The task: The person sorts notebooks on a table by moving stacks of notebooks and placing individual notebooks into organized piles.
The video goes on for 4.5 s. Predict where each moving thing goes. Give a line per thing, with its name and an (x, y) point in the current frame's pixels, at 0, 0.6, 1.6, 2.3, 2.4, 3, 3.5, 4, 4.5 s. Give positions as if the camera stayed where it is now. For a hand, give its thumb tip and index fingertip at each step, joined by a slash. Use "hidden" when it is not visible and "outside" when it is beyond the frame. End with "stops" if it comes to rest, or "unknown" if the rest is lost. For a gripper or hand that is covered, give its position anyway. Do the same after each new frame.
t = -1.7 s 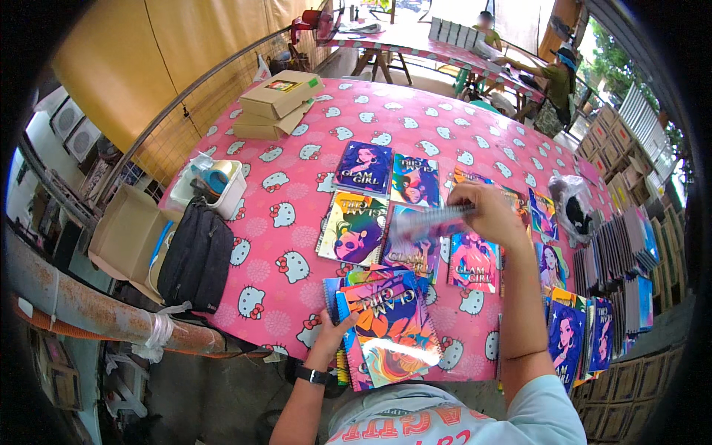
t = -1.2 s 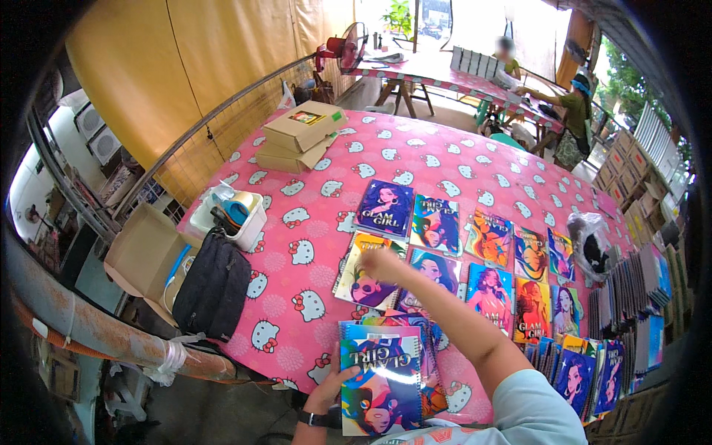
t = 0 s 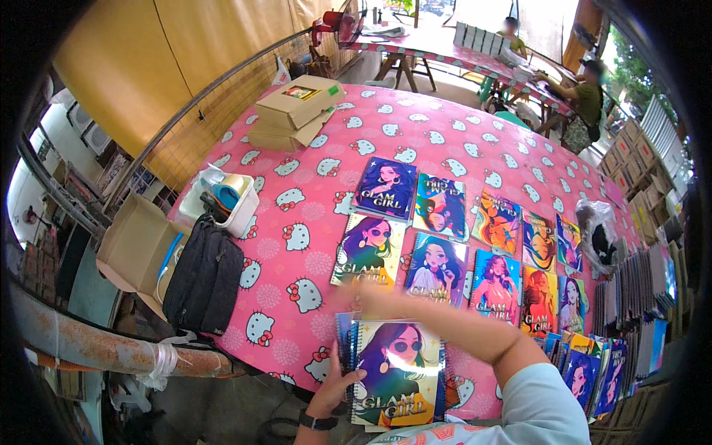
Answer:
stack of assorted spiral notebooks: (394, 370) (393, 367) (383, 376) (609, 386) (626, 384) (623, 377) (626, 373) (634, 373) (634, 373)
dark blue Glam Girl notebook: (386, 187) (377, 229) (381, 379) (607, 387) (627, 383) (626, 377) (631, 373) (638, 373) (638, 373)
left hand: (362, 371)/(338, 341) (362, 368)/(337, 341) (352, 342)/(374, 342) (629, 315)/(622, 323) (646, 325)/(638, 334) (638, 321)/(630, 327) (635, 327)/(630, 320) (516, 273)/(515, 270) (547, 283)/(538, 284)
right hand: (360, 313)/(351, 300) (439, 223)/(429, 214) (413, 385)/(433, 348) (630, 411)/(625, 382) (641, 406)/(640, 390) (628, 409)/(629, 411) (645, 393)/(644, 393) (590, 294)/(589, 291) (560, 293)/(565, 292)

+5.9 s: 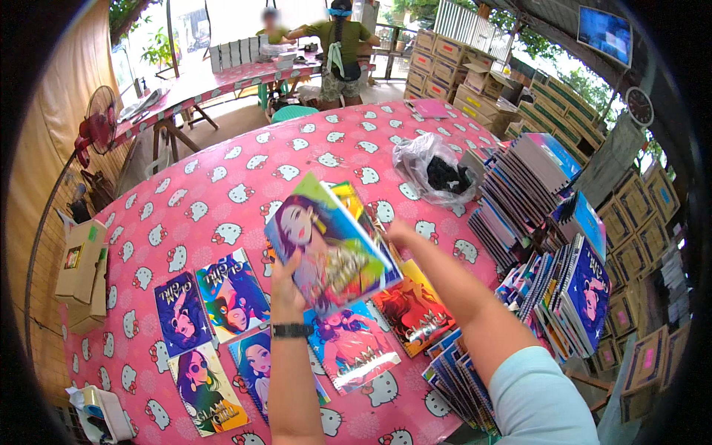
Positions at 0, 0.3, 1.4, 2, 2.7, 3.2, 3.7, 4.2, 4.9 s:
green and blue Glam Girl notebook: (325, 247) (325, 281) (407, 285) (193, 391) (328, 324) (323, 339) (212, 409) stops
red and yellow Glam Girl notebook: (415, 311) (415, 311) hidden hidden hidden (368, 425) outside hidden hidden
stack of assorted spiral notebooks: (334, 245) (345, 268) (407, 288) (205, 390) (337, 306) (343, 318) (254, 348) (241, 340) (230, 411)
left hand: (301, 252)/(293, 235) (317, 280)/(313, 265) (415, 306)/(399, 303) (210, 403)/(212, 379) (332, 319)/(309, 328) (324, 364)/(292, 351) (221, 432)/(223, 411) (253, 351)/(224, 367) (253, 439)/(234, 411)
right hand: (373, 236)/(391, 222) (385, 238)/(383, 241) (412, 274)/(405, 267) (296, 267)/(313, 260) (359, 280)/(371, 288) (336, 252)/(335, 256) (247, 265)/(251, 257) (206, 308)/(208, 301) (203, 302)/(201, 298)

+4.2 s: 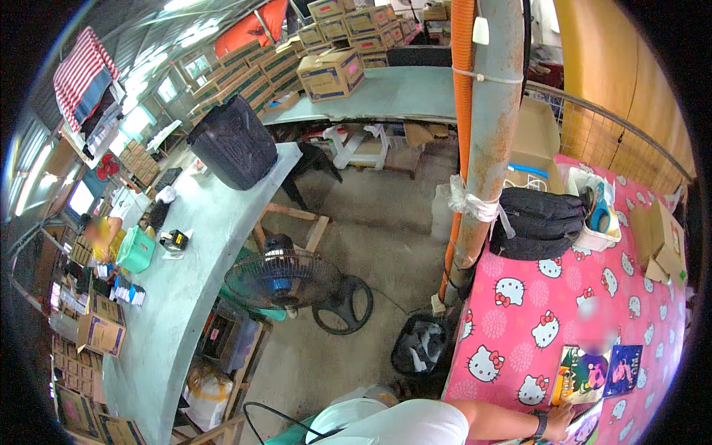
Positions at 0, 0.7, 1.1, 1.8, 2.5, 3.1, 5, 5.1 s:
green and blue Glam Girl notebook: (589, 415) (588, 414) (562, 348) (587, 371) (541, 404) (522, 431) hidden hidden
red and yellow Glam Girl notebook: hidden hidden (513, 438) (545, 397) outside outside hidden hidden
dark blue Glam Girl notebook: (623, 369) (623, 369) (629, 381) hidden hidden outside hidden hidden
stack of assorted spiral notebooks: (578, 428) (577, 421) (553, 378) (565, 382) (516, 423) (497, 437) outside outside
left hand: (565, 429)/(575, 399) (554, 424)/(569, 414) (524, 355)/(524, 361) (569, 361)/(583, 343) (517, 390)/(521, 394) (515, 414)/(517, 415) outside/(532, 432) outside/(530, 434)
right hand: (603, 395)/(603, 396) (606, 391)/(608, 389) (617, 403)/(620, 399) (576, 397)/(568, 396) outside outside outside outside

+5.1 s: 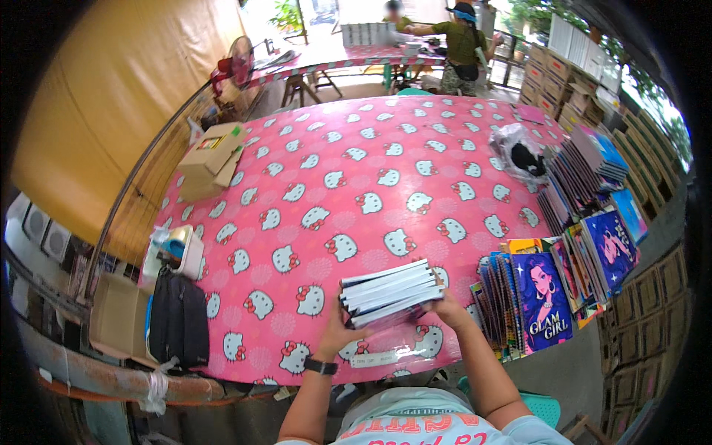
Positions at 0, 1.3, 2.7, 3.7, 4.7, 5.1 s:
dark blue Glam Girl notebook: hidden hidden (396, 312) (395, 315) (360, 308) (369, 319)
stack of assorted spiral notebooks: (390, 295) (389, 296) (385, 289) (379, 299) (353, 290) (366, 305)
left hand: (374, 329)/(346, 286) (381, 325)/(345, 283) (372, 327)/(342, 304) (373, 310)/(348, 289) (350, 317)/(326, 294) (354, 321)/(337, 299)
right hand: (420, 312)/(422, 268) (406, 313)/(412, 276) (426, 274)/(415, 259) (368, 283)/(357, 270) (376, 309)/(381, 268) (380, 322)/(399, 279)

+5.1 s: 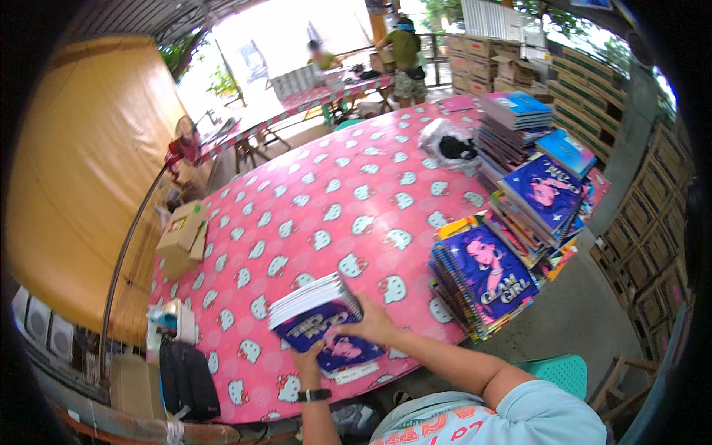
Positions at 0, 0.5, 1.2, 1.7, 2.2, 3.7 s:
dark blue Glam Girl notebook: (332, 337) (458, 319) (439, 338) (354, 345) (344, 359) (372, 352)
stack of assorted spiral notebooks: (325, 326) (455, 320) (425, 364) (336, 372) (341, 355) (399, 318)
left hand: (321, 343)/(304, 329) (405, 337)/(391, 309) (410, 385)/(375, 369) (316, 373)/(309, 368) (331, 361)/(321, 350) (353, 326)/(337, 306)
right hand: (335, 335)/(345, 296) (486, 296)/(465, 286) (467, 317)/(443, 324) (363, 329)/(348, 325) (359, 337)/(364, 311) (490, 364)/(459, 317)

